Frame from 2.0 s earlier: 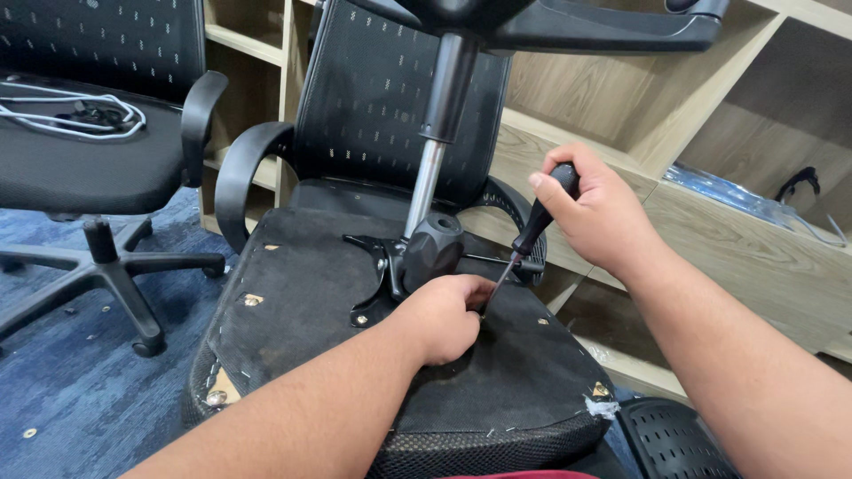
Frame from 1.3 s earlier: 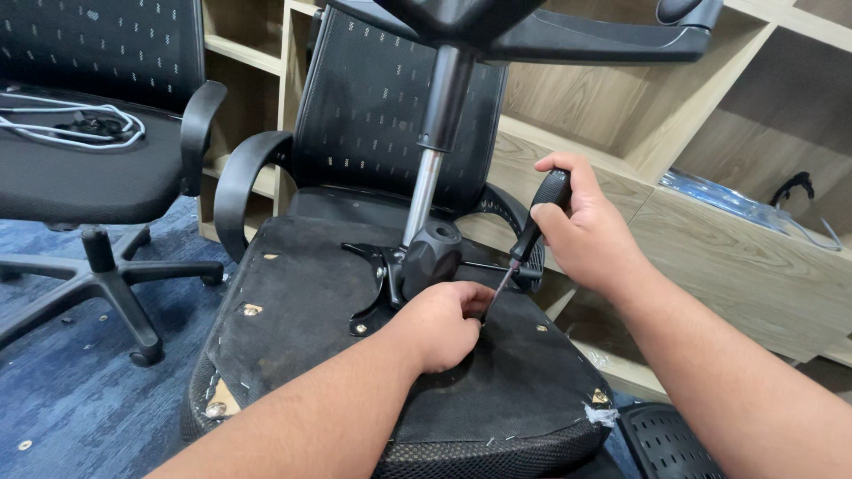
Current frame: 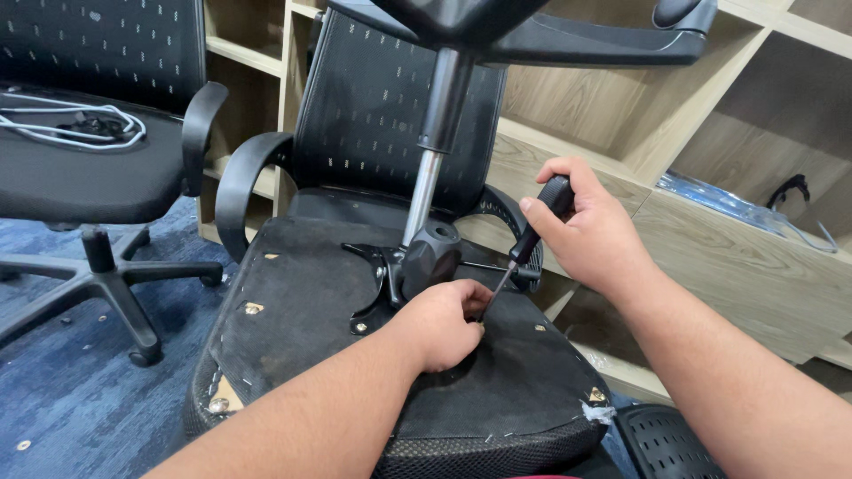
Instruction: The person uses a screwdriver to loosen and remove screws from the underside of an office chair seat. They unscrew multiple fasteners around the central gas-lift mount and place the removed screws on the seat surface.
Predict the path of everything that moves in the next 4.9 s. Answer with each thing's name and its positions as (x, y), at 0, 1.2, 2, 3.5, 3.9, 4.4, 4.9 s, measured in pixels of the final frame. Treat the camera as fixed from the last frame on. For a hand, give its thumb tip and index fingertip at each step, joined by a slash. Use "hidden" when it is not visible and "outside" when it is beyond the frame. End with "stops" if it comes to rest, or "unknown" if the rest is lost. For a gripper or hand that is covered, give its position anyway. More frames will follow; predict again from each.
left hand: (481, 329)/(494, 304) (480, 314)/(496, 279) (509, 247)/(527, 267) (498, 299)/(502, 307) (495, 302)/(502, 309) (497, 300)/(502, 310) (494, 310)/(502, 310)
right hand: (527, 207)/(543, 182) (539, 213)/(544, 176) (537, 204)/(546, 176) (532, 197)/(543, 175) (539, 202)/(545, 173) (544, 202)/(541, 172) (553, 205)/(548, 169)

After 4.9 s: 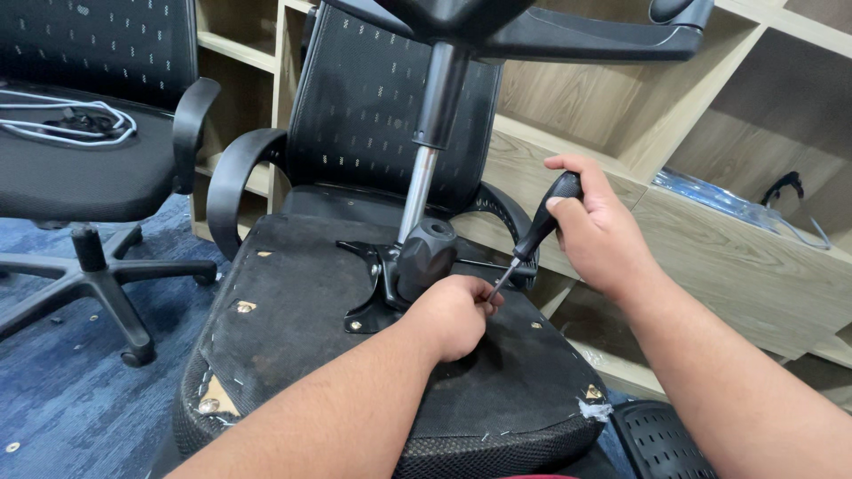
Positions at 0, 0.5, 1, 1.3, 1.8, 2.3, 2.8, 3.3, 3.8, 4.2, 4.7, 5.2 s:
black-handled screwdriver: (531, 238) (530, 237) (529, 236) (530, 238) (529, 239) (529, 239) (528, 240) (526, 256) (556, 246) (559, 262) (538, 276) (533, 283)
left hand: (490, 308)/(498, 309) (483, 314)/(494, 310) (466, 324)/(493, 311) (468, 322)/(492, 310) (469, 320)/(493, 308) (468, 321)/(493, 310) (467, 322)/(492, 310) (464, 327)/(497, 312) (472, 313)/(486, 306) (486, 336)/(485, 286) (488, 336)/(481, 291) (465, 326)/(483, 303)
right hand: (550, 203)/(545, 166) (541, 214)/(550, 169) (538, 205)/(549, 166) (541, 208)/(543, 161) (541, 213)/(549, 168) (533, 209)/(550, 175) (532, 210)/(541, 174) (530, 226)/(534, 183) (577, 214)/(595, 180) (590, 252)/(623, 233) (570, 274)/(598, 249) (565, 279)/(591, 250)

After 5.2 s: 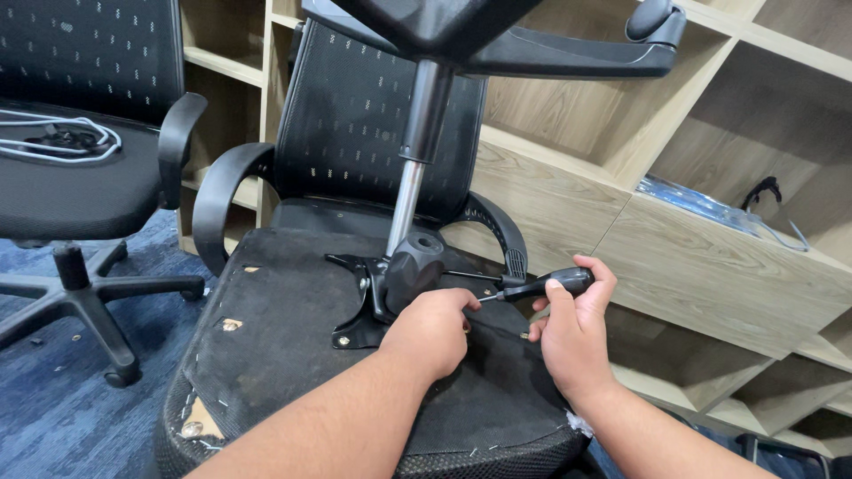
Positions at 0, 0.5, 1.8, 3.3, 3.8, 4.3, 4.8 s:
left hand: (455, 335)/(473, 311) (474, 339)/(468, 317) (459, 340)/(459, 331) (472, 338)/(452, 333) (466, 335)/(463, 334) (464, 339)/(466, 339) (460, 340)/(468, 333)

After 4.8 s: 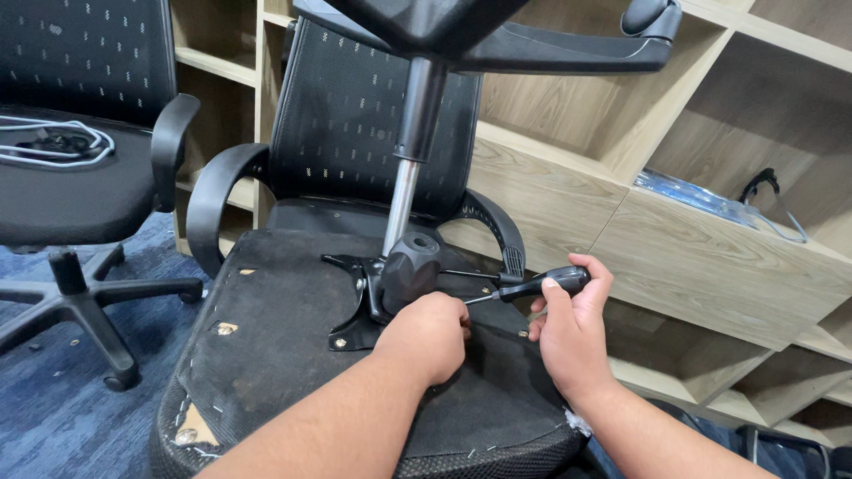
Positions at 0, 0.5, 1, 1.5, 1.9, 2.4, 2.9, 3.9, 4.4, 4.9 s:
black-handled screwdriver: (519, 290) (520, 290) (520, 290) (521, 290) (520, 289) (521, 289) (528, 283) (534, 287) (562, 287) (549, 274)
left hand: (458, 338)/(466, 331) (462, 337)/(458, 334) (456, 332)/(467, 315) (456, 331)/(458, 339) (471, 330)/(459, 325) (476, 329)/(460, 331) (450, 336)/(464, 328) (482, 348)/(452, 333) (464, 336)/(446, 336) (466, 334)/(451, 331)
right hand: (548, 284)/(570, 258) (549, 285)/(571, 257) (549, 284)/(572, 256) (549, 283)/(572, 257) (549, 284)/(572, 258) (549, 284)/(572, 257) (560, 276)/(588, 252) (568, 274)/(598, 252) (594, 256)/(631, 235) (574, 240)/(608, 209)

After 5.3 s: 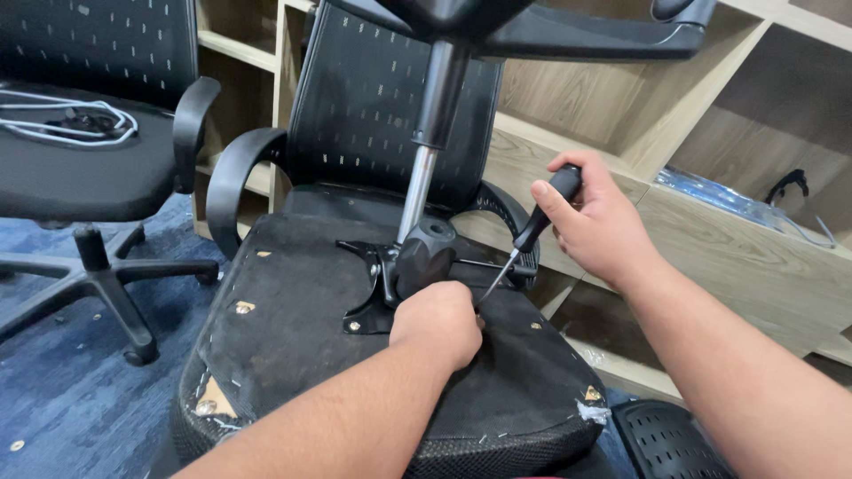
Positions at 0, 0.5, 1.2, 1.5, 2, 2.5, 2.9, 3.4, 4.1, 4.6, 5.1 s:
black-handled screwdriver: (530, 232) (516, 227) (518, 226) (524, 229) (525, 230) (526, 228) (526, 230) (531, 255) (557, 235) (530, 279) (531, 276)
small brass screw: (479, 319) (478, 317) (480, 317) (479, 318) (478, 315) (479, 315) (479, 318) hidden hidden (363, 213) hidden
left hand: (476, 326)/(461, 322) (478, 325)/(462, 324) (471, 326)/(464, 323) (469, 326)/(462, 325) (473, 326)/(462, 323) (470, 327)/(462, 322) (475, 327)/(464, 325) (474, 325)/(464, 325) (492, 304)/(472, 307) (377, 216)/(365, 225) (365, 277)/(339, 280)
right hand: (538, 192)/(552, 172) (535, 177)/(522, 166) (519, 185)/(526, 175) (538, 201)/(543, 162) (540, 191)/(534, 175) (543, 187)/(540, 167) (538, 194)/(535, 164) (536, 209)/(540, 188) (588, 207)/(603, 197) (568, 275)/(573, 279) (568, 274)/(573, 277)

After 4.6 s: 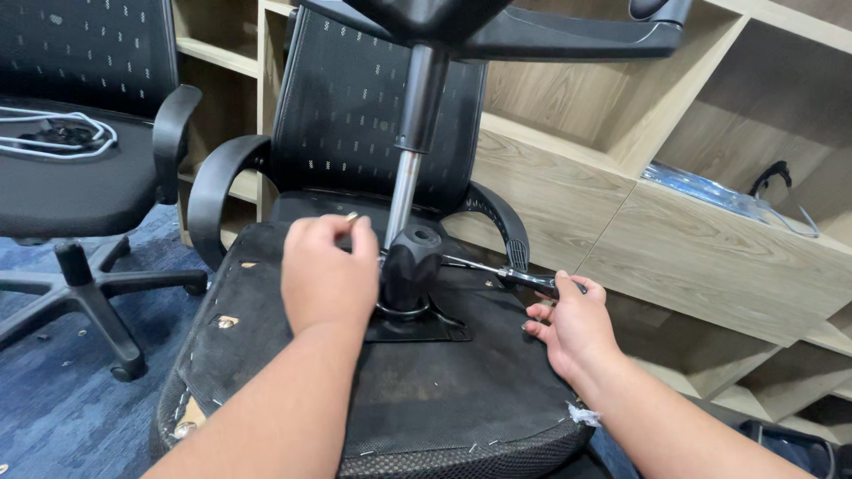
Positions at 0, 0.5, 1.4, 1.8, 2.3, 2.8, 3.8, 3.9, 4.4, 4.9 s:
black-handled screwdriver: (523, 278) (524, 276) (554, 263) (544, 272) (450, 283) (447, 289) (431, 282) (429, 282) (425, 281) (419, 274)
small brass screw: (350, 217) hidden hidden (354, 285) stops
left hand: (365, 220)/(354, 229) (355, 281)/(330, 284) (337, 271)/(334, 262) (321, 272)/(290, 236) (350, 258)/(354, 270) (422, 306)/(425, 282) (332, 248)/(342, 265) (334, 249)/(344, 266) (334, 249)/(344, 263) (354, 251)/(367, 254)
right hand: (561, 273)/(566, 277) (561, 272)/(566, 276) (606, 261)/(606, 262) (607, 259)/(611, 248) (487, 274)/(509, 237) (482, 289)/(494, 258) (475, 278)/(481, 246) (473, 277)/(478, 247) (468, 273)/(473, 242) (458, 259)/(459, 235)

